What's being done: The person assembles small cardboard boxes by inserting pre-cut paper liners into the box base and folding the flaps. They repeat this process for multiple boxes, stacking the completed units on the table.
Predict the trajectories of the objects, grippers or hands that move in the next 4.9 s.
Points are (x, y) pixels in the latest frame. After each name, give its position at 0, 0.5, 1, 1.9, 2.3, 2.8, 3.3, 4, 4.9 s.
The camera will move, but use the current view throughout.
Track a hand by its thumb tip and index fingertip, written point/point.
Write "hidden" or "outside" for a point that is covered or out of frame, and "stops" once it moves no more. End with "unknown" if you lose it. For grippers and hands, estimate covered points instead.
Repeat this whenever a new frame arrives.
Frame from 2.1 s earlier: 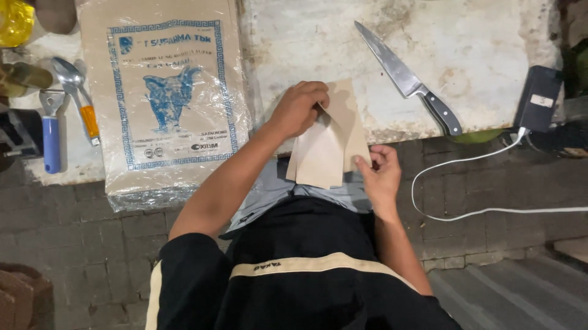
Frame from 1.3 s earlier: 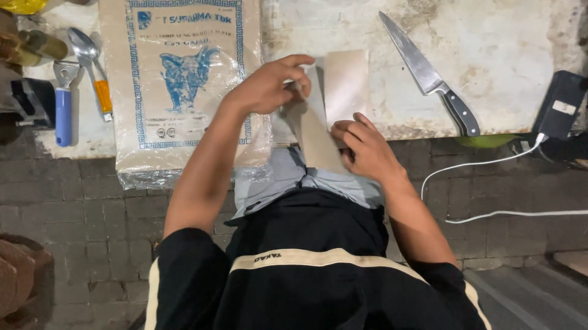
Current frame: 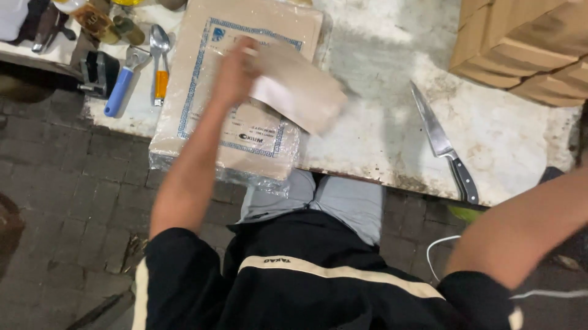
brown paper liner: (292, 87) (203, 79) (203, 79) (211, 89) (188, 75) (284, 74) (372, 133) (368, 137) (366, 136)
small brown cardboard box: hidden (379, 133) (378, 130) (373, 116) (373, 119) (374, 119) (379, 107) (373, 116) (372, 110)
left hand: (261, 73)/(261, 51) (339, 162)/(363, 109) (389, 109)/(387, 93) (192, 61)/(176, 52) (155, 63)/(150, 61) (231, 54)/(224, 49) (330, 124)/(327, 120) (334, 167)/(333, 149) (346, 76)/(330, 57)

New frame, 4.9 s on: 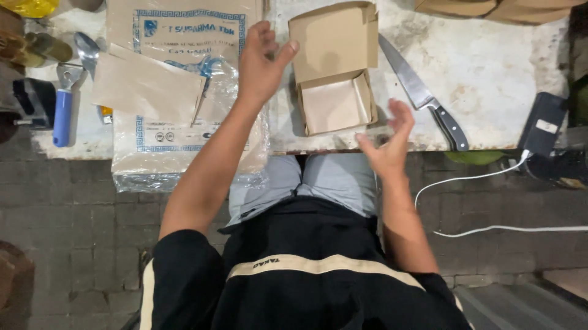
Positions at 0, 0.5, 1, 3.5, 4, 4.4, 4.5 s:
brown paper liner: (334, 105) (336, 123) hidden hidden hidden hidden hidden
small brown cardboard box: (334, 75) (342, 101) (335, 106) hidden hidden hidden hidden
small brown cardboard box: hidden hidden hidden hidden outside (346, 89) (344, 100)
left hand: (294, 44)/(273, 26) (296, 106)/(315, 90) (303, 126)/(315, 124) unknown
right hand: (360, 133)/(400, 102) (357, 129)/(402, 108) (360, 131)/(399, 107) (371, 127)/(369, 125) (378, 123)/(371, 123) (363, 123)/(406, 90) (358, 128)/(392, 93)

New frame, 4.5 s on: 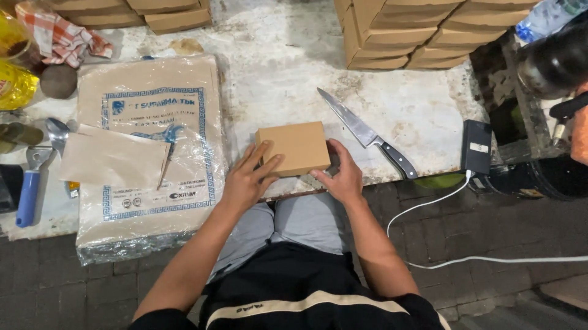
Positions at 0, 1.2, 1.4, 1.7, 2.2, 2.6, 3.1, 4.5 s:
brown paper liner: (112, 159) (112, 159) (112, 159) (139, 159) (145, 164) (131, 163) (268, 142) (291, 152)
small brown cardboard box: (293, 149) (289, 128) (288, 132) (287, 129) (288, 129) (287, 129) (283, 111) (289, 127)
left hand: (278, 176)/(281, 157) (194, 170)/(163, 147) (188, 197)/(159, 178) (177, 190)/(174, 188) (179, 186)/(172, 188) (163, 171)/(161, 171) (312, 150)/(311, 148) (271, 182)/(268, 174)
right hand: (311, 172)/(335, 139) (314, 167)/(325, 142) (313, 168)/(325, 142) (312, 168)/(325, 141) (314, 168)/(325, 144) (313, 166)/(325, 143) (313, 163)/(323, 141) (319, 157)/(319, 156)

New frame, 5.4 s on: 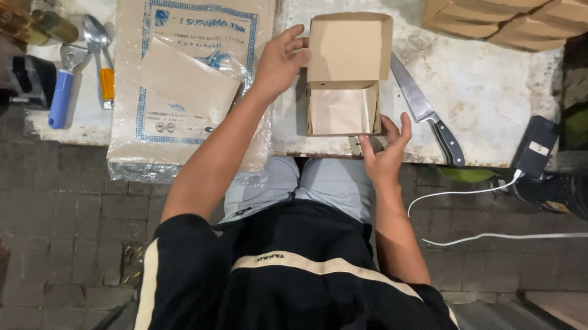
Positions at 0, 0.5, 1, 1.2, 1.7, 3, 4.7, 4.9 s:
brown paper liner: (190, 81) (190, 81) (190, 81) (190, 81) (190, 81) (190, 81) (213, 78) (211, 77)
small brown cardboard box: (346, 81) (342, 110) (339, 112) (339, 110) (338, 111) outside hidden hidden
left hand: (308, 57)/(299, 28) (310, 120)/(324, 118) (306, 131)/(319, 125) (306, 133)/(317, 126) (310, 139)/(309, 129) (257, 125)/(241, 105) (244, 136)/(241, 126) (251, 129)/(242, 117)
right hand: (362, 138)/(403, 116) (366, 136)/(406, 118) (364, 136)/(392, 114) (365, 134)/(390, 113) (372, 135)/(377, 121) outside unknown

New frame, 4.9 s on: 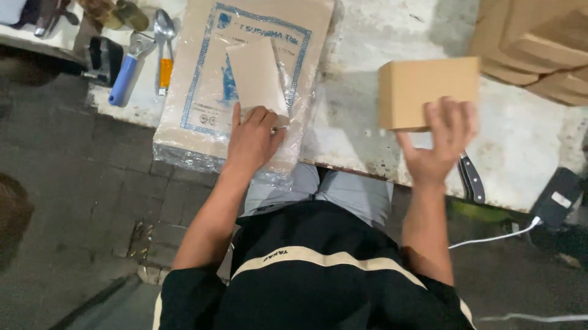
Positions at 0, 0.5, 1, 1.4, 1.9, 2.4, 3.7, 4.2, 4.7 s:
brown paper liner: (256, 78) (258, 82) (258, 82) (258, 82) (258, 82) (259, 84) (381, 134) (381, 131) (368, 136)
small brown cardboard box: (429, 93) (372, 121) (373, 107) (371, 107) (380, 106) (383, 105) (383, 105) (381, 110) (376, 115)
left hand: (285, 131)/(278, 118) (348, 138)/(361, 128) (373, 59)/(382, 54) (370, 31)/(353, 54) (382, 40)/(386, 44) (299, 60)/(276, 43) (347, 111)/(352, 95) (361, 156)/(350, 141) (348, 168)/(341, 141)
right hand: (402, 117)/(434, 101) (370, 157)/(398, 141) (392, 151)/(402, 136) (396, 151)/(405, 136) (432, 76)/(438, 60) (437, 93)/(452, 84) (410, 146)/(432, 134) (408, 145)/(410, 136) (389, 151)/(394, 141)

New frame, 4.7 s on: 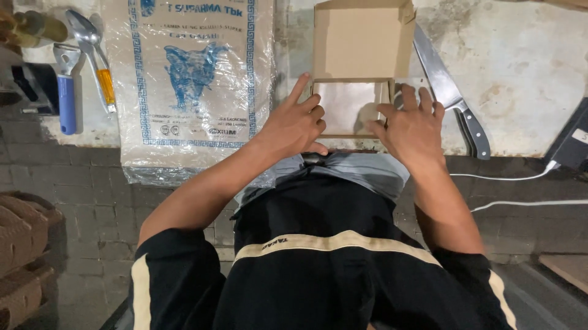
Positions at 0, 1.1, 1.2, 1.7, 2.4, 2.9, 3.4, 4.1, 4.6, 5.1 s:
small brown cardboard box: (356, 78) (357, 100) (357, 98) (354, 98) outside outside outside hidden hidden hidden
left hand: (329, 152)/(317, 122) (314, 117)/(334, 117) (316, 119)/(331, 118) (327, 129)/(330, 119) (289, 25)/outside (289, 19)/outside (289, 20)/outside (212, 162)/(206, 164) (203, 181)/(197, 180) (209, 176)/(210, 174)
right hand: (373, 124)/(378, 109) (379, 126)/(435, 104) (379, 126)/(432, 104) (388, 131)/(398, 113) outside outside outside (307, 160)/(307, 155) (243, 176)/(230, 164) (231, 160)/(231, 159)

